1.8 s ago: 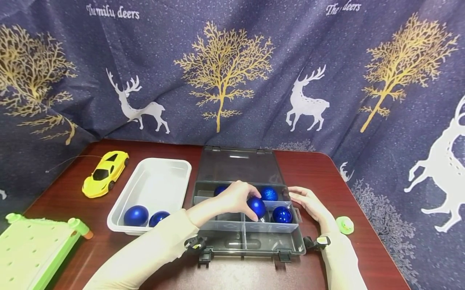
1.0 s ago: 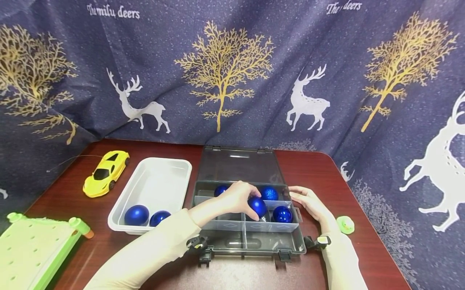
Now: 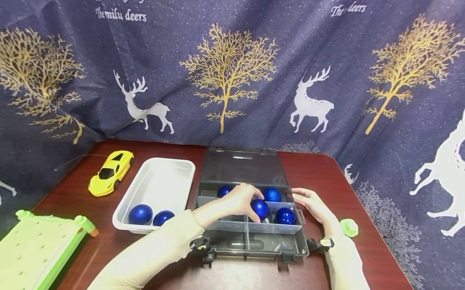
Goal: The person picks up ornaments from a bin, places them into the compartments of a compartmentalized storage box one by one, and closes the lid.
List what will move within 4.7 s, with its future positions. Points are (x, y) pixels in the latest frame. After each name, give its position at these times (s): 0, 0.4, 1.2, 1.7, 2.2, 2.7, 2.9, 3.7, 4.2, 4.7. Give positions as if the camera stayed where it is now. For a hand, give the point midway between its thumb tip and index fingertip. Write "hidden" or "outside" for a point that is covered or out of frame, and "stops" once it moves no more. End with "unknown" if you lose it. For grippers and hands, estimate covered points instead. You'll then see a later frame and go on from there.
shiny blue ball ornament: (163, 217) (163, 217) (163, 217) (163, 217) (163, 217) (166, 218) (166, 218) (166, 218) (167, 201) (174, 185)
left hand: (262, 212) (260, 212) (223, 188) (186, 187) (172, 208) (170, 219) (168, 220) (165, 221) (167, 203) (174, 185)

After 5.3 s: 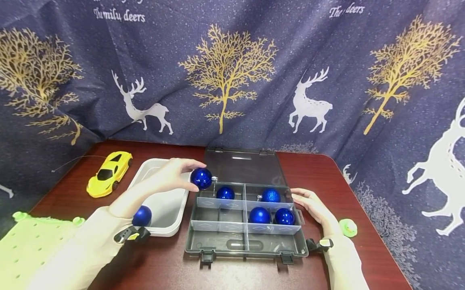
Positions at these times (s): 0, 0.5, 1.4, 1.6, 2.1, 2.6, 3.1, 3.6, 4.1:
shiny blue ball ornament: (201, 178) (221, 193) (231, 208) (231, 208) (231, 208) (232, 209) (232, 210) (232, 210) (232, 215)
left hand: (201, 178) (221, 193) (233, 209) (233, 211) (234, 211) (235, 212) (235, 213) (235, 213) (225, 206)

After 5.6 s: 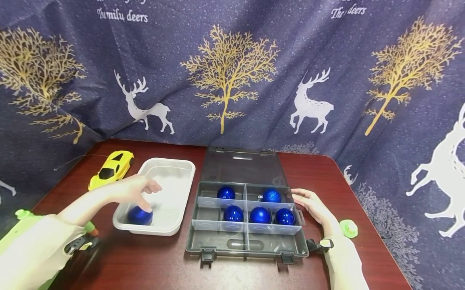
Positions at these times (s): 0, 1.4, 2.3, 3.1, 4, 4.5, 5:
matte blue ball ornament: (139, 215) (144, 215) (165, 189) (198, 193) (210, 207) stops
left hand: (154, 202) (144, 216) (168, 190) (200, 193) (214, 208) (211, 211) (210, 211)

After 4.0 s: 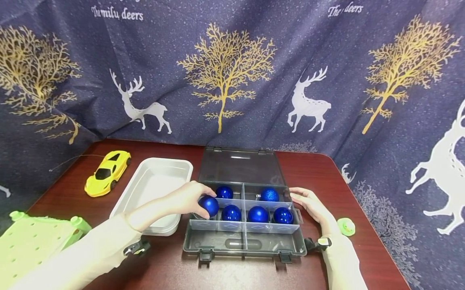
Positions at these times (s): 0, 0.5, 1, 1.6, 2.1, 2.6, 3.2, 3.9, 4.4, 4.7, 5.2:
left hand: (212, 208) (209, 211) (208, 211) (209, 210) (209, 188) (211, 155) (210, 132) (204, 143) (206, 153) (205, 155) (206, 158)

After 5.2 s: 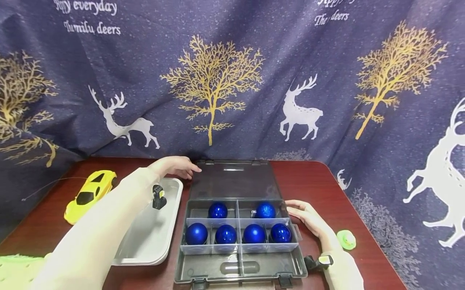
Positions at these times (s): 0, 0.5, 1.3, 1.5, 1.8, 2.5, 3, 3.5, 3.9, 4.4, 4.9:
translucent gray storage box lid: (232, 180) (233, 180) (235, 171) (234, 169) (235, 166) (239, 171) (240, 193) (242, 205) (241, 209) (241, 216) (241, 220)
left hand: (196, 171) (196, 173) (193, 165) (191, 161) (190, 158) (187, 169) (182, 189) (178, 199) (178, 204) (180, 210) (180, 213)
right hand: (284, 209) (283, 208) (283, 208) (283, 208) (284, 208) (283, 208) (284, 207) (291, 206) (291, 199) (288, 204) (289, 205)

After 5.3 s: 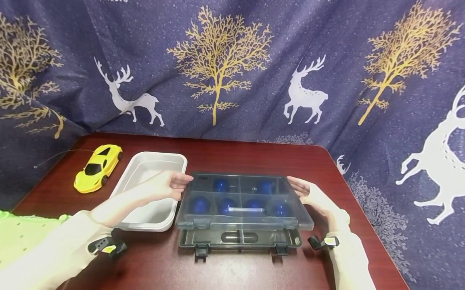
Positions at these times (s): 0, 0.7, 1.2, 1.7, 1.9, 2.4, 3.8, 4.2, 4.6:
translucent gray storage box lid: (243, 201) (240, 209) stops
left hand: (186, 190) (192, 193) (193, 190) (202, 194) (204, 208) (199, 230) (202, 228) (194, 268) (189, 274)
right hand: (290, 190) (289, 193) (291, 190) (255, 196) (236, 211) (218, 229) stops

